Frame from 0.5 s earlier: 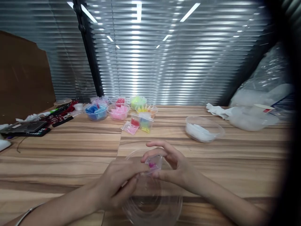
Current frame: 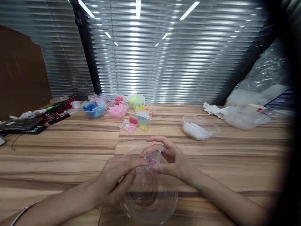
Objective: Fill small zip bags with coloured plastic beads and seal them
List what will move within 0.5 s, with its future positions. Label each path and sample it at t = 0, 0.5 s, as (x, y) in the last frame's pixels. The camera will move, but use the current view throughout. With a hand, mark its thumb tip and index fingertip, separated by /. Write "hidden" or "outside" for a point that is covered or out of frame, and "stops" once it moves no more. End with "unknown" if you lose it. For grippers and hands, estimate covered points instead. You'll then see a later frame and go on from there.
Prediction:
small zip bag with purple beads: (153, 161) (160, 158)
left hand: (132, 171)/(150, 165) (127, 170)/(134, 162)
right hand: (151, 172)/(147, 141) (162, 144)/(153, 132)

